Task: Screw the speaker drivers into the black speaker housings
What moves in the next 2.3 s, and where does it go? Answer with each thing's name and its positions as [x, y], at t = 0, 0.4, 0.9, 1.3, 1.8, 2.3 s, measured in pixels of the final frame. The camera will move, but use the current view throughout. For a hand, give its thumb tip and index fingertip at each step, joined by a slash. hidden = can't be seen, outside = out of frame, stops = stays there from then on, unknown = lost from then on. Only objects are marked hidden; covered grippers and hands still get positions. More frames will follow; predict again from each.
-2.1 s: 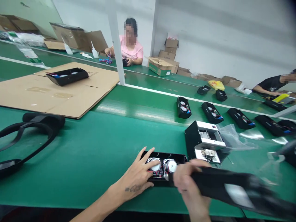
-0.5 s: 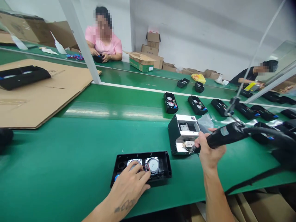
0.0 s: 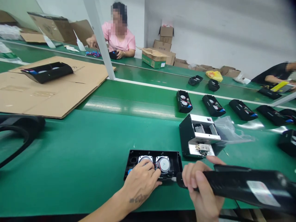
black electric screwdriver: [234, 184] [222, 176] [231, 182] [246, 201] [255, 211] [237, 192]
left hand: [161, 180]/[155, 178] [162, 179]/[156, 178] [164, 183]/[162, 173] [163, 189]/[162, 190] [162, 190]/[163, 195] [160, 180]/[157, 179]
right hand: [201, 171]/[211, 158] [186, 165]/[193, 155] [195, 167]/[204, 155] [219, 187]/[227, 172] [223, 196]/[232, 181] [200, 175]/[211, 164]

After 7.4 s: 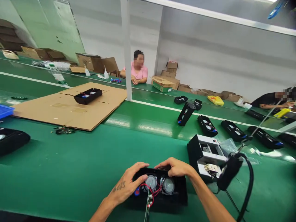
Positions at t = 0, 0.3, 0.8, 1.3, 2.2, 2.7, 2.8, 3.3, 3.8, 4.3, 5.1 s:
black electric screwdriver: [229, 172] [229, 172] [229, 172] [229, 172] [229, 172] [229, 172] [229, 172] [229, 172] [231, 174] [267, 183] [215, 178]
black speaker housing with two drivers: [158, 187] [159, 182] [158, 177] [158, 176] [160, 180] [163, 174] [164, 174] [163, 178] [162, 183] [165, 180] [169, 180]
small green circuit board: [148, 202] [150, 199] [166, 173] [155, 189] hidden hidden hidden hidden [157, 194] [161, 191] [164, 191]
left hand: [145, 174]/[148, 165] [145, 165]/[149, 166] [146, 177]/[151, 170] [150, 210]/[150, 184] [144, 192]/[150, 192] [152, 189]/[149, 180] [152, 189]/[149, 181] [150, 195]/[151, 188] [149, 198]/[148, 192] [153, 197]/[152, 191] [159, 198]/[160, 193]
right hand: [172, 177]/[154, 170] [181, 175]/[178, 173] [163, 173]/[162, 173] [167, 188]/[152, 182] [151, 198]/[151, 195] [156, 186]/[154, 179] [156, 186]/[154, 180] [160, 189]/[156, 179] [223, 165]/[229, 170] [238, 165]/[249, 167] [189, 172]/[194, 162]

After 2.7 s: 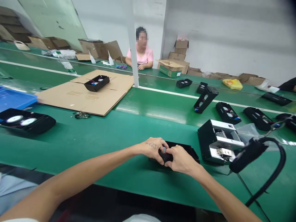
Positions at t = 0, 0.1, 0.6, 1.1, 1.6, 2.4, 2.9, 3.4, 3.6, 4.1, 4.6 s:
black electric screwdriver: [247, 155] [247, 155] [247, 155] [247, 158] [295, 168] [234, 159] [203, 152] [193, 160] [190, 164] [285, 153] [275, 171]
black speaker housing with two drivers: [175, 154] [175, 154] [174, 157] [171, 163] [172, 160] [179, 161] [175, 161] stops
small green circuit board: hidden hidden hidden [168, 170] [172, 169] [175, 169] hidden hidden hidden [175, 168] [177, 169]
left hand: [164, 166]/[161, 159] [164, 166]/[160, 159] [162, 170]/[162, 165] [161, 173]/[159, 168] [164, 173]/[163, 168] [170, 174]/[171, 170] [170, 173]/[172, 171] [172, 170]/[174, 167] [170, 167]/[177, 162] [166, 170]/[171, 163] [179, 175]/[174, 170]
right hand: [167, 164]/[165, 158] [167, 164]/[165, 159] [171, 166]/[167, 158] [239, 149]/[245, 154] [259, 149]/[272, 152] [204, 153]/[211, 143] [182, 149]/[188, 141] [172, 157]/[175, 155] [170, 160]/[175, 157] [258, 137]/[269, 141] [241, 158]/[251, 149]

